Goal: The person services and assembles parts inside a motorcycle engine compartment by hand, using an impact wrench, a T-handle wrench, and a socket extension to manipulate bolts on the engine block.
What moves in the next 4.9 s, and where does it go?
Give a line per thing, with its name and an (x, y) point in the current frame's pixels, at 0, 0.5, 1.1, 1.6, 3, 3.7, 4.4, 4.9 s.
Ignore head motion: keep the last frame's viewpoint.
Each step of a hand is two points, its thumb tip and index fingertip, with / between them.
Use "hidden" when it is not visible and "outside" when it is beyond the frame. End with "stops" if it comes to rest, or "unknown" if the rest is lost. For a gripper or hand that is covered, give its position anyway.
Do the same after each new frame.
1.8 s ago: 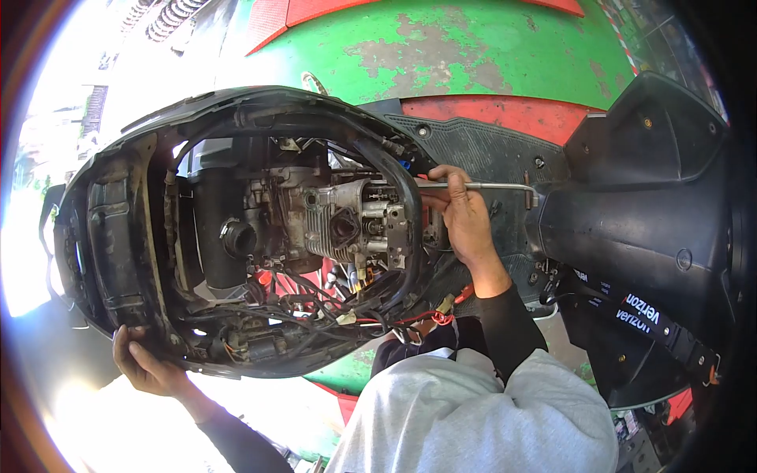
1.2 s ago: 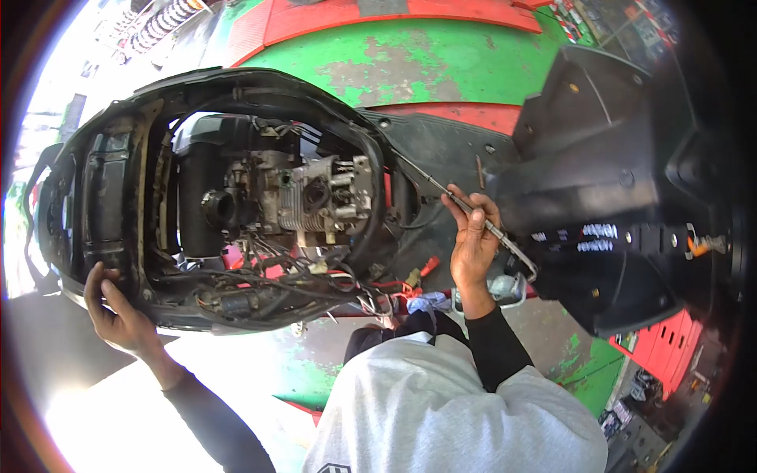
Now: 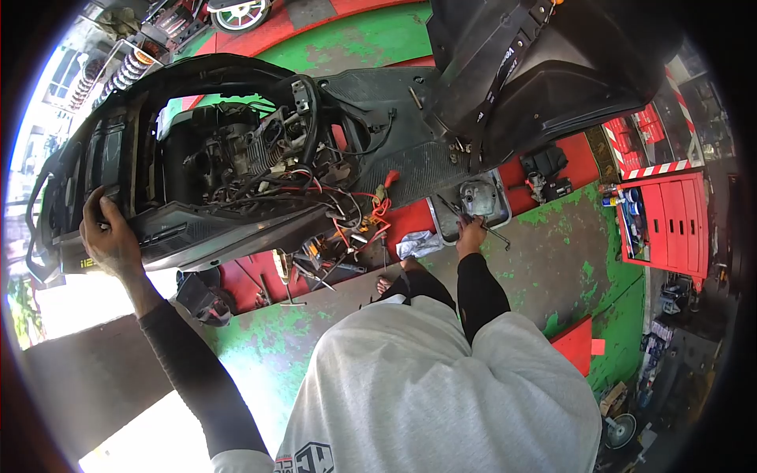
L-shaped steel socket wrench: (479, 226) (453, 214) stops
white cloth rag: (418, 245) (418, 245) (410, 247) (407, 248) (163, 357) (299, 326) (285, 310) (41, 260)
left hand: (104, 198)/(99, 186) (102, 201)/(98, 190) (105, 198)/(103, 188) (104, 198)/(102, 188) (177, 396)/(151, 349) (317, 393)/(303, 349) (279, 345)/(285, 310) (34, 292)/(38, 264)
right hand: (481, 215)/(473, 213) (457, 245)/(459, 247) (398, 237)/(399, 245) (411, 247)/(412, 242) outside/(190, 413) (324, 334)/(286, 340) (306, 415)/(255, 375) (265, 181)/(225, 170)

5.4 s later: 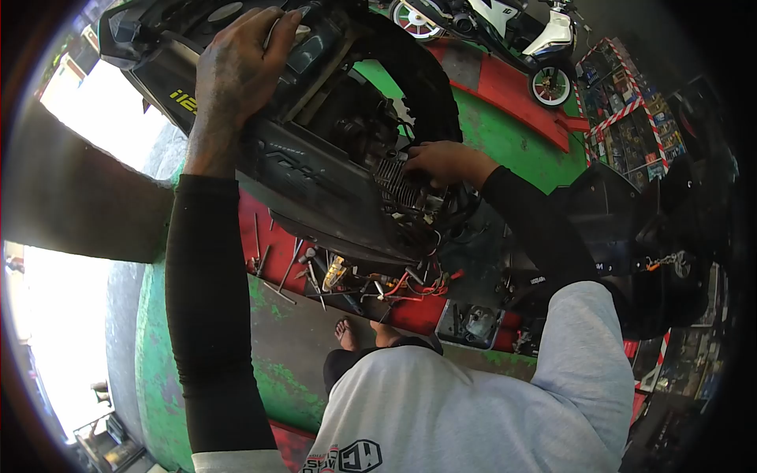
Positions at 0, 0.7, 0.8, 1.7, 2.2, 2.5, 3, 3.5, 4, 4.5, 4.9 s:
white cloth rag: (296, 28) (296, 32) (296, 31) (297, 30) (300, 29) (296, 32) (296, 32) (296, 29) (267, 26) (271, 31) (290, 34)
left hand: (296, 17)/(284, 23) (292, 14)/(270, 32) (292, 15)/(270, 32) (295, 17)/(285, 22) (297, 18)/(289, 22) (295, 17)/(282, 23) (293, 20)/(283, 21) (295, 18)/(285, 18) (257, 23)/(252, 11) (264, 21)/(260, 18) (289, 16)/(288, 20)
right hand: (437, 182)/(406, 171) (436, 183)/(408, 172) (436, 182)/(409, 172) (434, 183)/(412, 169) (435, 180)/(407, 177) (435, 178)/(412, 179) (435, 179)/(411, 165) (476, 132)/(462, 99) (556, 290)/(514, 269) (492, 300)/(514, 291) (427, 325)/(429, 306)

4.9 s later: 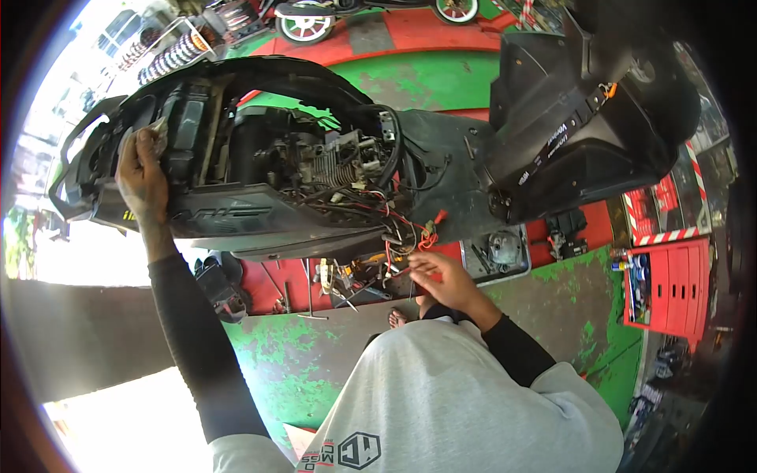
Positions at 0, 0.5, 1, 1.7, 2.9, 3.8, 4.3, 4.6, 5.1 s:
white cloth rag: (156, 136) (386, 261) (242, 233) (130, 146) (146, 148) (253, 319) (474, 272) (520, 326) (467, 329)
T-handle wrench: (310, 291) (310, 291) (310, 291) (310, 291) (310, 291) (310, 291) (310, 291) (311, 283) (307, 338)
left hand: (144, 130)/(151, 128) (419, 291)/(407, 246) (200, 274)/(235, 232) (121, 133)/(121, 130) (136, 132)/(138, 131) (262, 292)/(262, 271) (320, 306)/(318, 308) (312, 303)/(309, 303) (308, 346)/(312, 336)
right hand: (414, 278)/(411, 260) (412, 253)/(370, 235) (483, 291)/(386, 353) (424, 182)/(414, 178) (354, 172)/(344, 143) (428, 170)/(425, 160) (474, 248)/(460, 257) (518, 301)/(514, 309) (355, 324)/(332, 300)

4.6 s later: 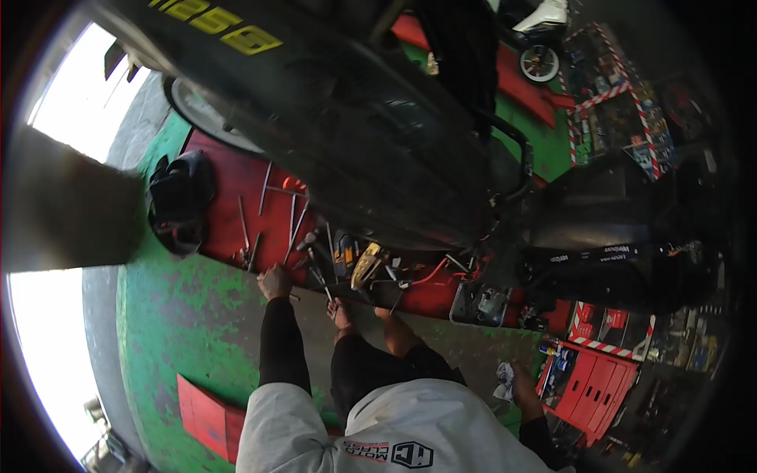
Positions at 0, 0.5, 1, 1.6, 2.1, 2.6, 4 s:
white cloth rag: (505, 381) (505, 380) (504, 380) (512, 232) hidden hidden hidden
T-handle wrench: (290, 248) (322, 344) (503, 325) (507, 225) (499, 219) (551, 122) (559, 125)
left hand: (283, 272)/(279, 271) (328, 358)/(328, 342) (502, 374)/(476, 332) (471, 280)/(505, 236) (471, 277)/(501, 233) (538, 161)/(551, 124) (553, 141)/(564, 124)
right hand: (514, 359)/(503, 363) (433, 358)/(423, 325) (502, 357)/(483, 360) (520, 208)/(513, 201) (488, 170)/(492, 138) (488, 176)/(491, 132) (487, 167)/(491, 131)

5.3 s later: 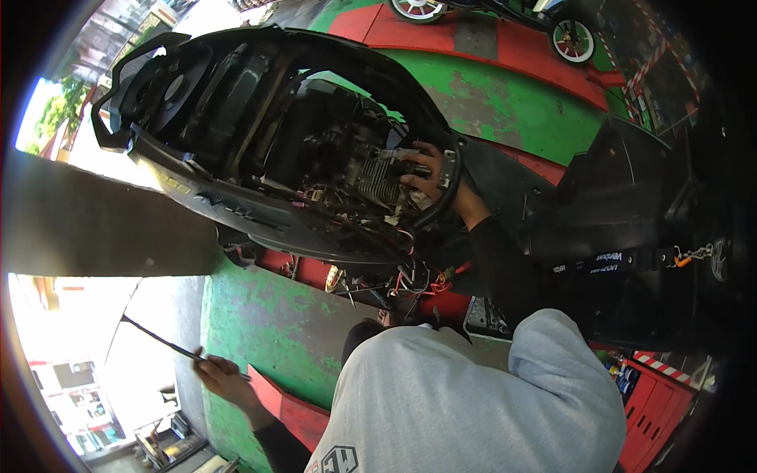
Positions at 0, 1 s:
T-handle wrench: (177, 348) (311, 269)
left hand: (201, 360)/(202, 347) (313, 281)/(312, 271)
right hand: (404, 184)/(405, 158) (451, 335)/(449, 305)

